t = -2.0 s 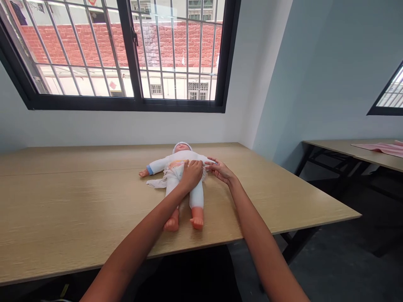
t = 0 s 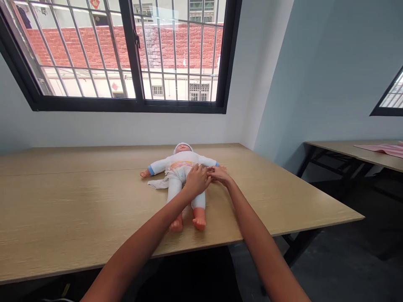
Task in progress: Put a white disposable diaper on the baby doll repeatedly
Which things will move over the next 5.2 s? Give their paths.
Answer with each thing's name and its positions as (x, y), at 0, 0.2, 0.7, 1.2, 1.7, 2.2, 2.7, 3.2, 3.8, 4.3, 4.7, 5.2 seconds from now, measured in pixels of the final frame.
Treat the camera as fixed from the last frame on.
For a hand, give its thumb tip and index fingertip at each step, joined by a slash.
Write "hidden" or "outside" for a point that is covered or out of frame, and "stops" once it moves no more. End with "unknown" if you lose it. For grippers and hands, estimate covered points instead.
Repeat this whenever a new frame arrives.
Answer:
left hand: (209, 177)/(207, 174) (208, 176)/(202, 168) (205, 171)/(195, 160) (164, 171)/(164, 173) (163, 183)/(155, 182) (153, 189)/(152, 184) (159, 169)/(156, 170) (159, 164)/(155, 165) (165, 161)/(161, 163) (177, 165)/(176, 166) (180, 165)/(182, 166) (179, 169)/(184, 166)
right hand: (206, 175)/(207, 170) (203, 178)/(202, 173) (199, 180)/(200, 181) (200, 164)/(199, 165) (157, 185)/(159, 183) (161, 176)/(160, 178) (169, 163)/(167, 162) (168, 176)/(169, 171) (171, 170)/(174, 163) (175, 172)/(174, 172) (189, 166)/(184, 164) (191, 166)/(187, 163)

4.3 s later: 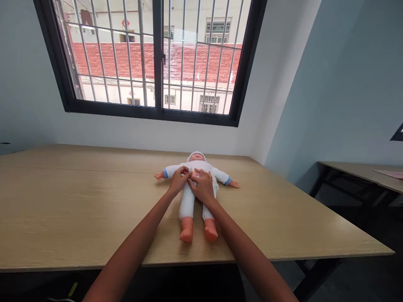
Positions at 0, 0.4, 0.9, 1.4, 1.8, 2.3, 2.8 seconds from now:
right hand: (189, 180)/(187, 179) (203, 175)/(198, 173) (206, 175)/(201, 173) (204, 176)/(200, 170) (192, 176)/(191, 177) stops

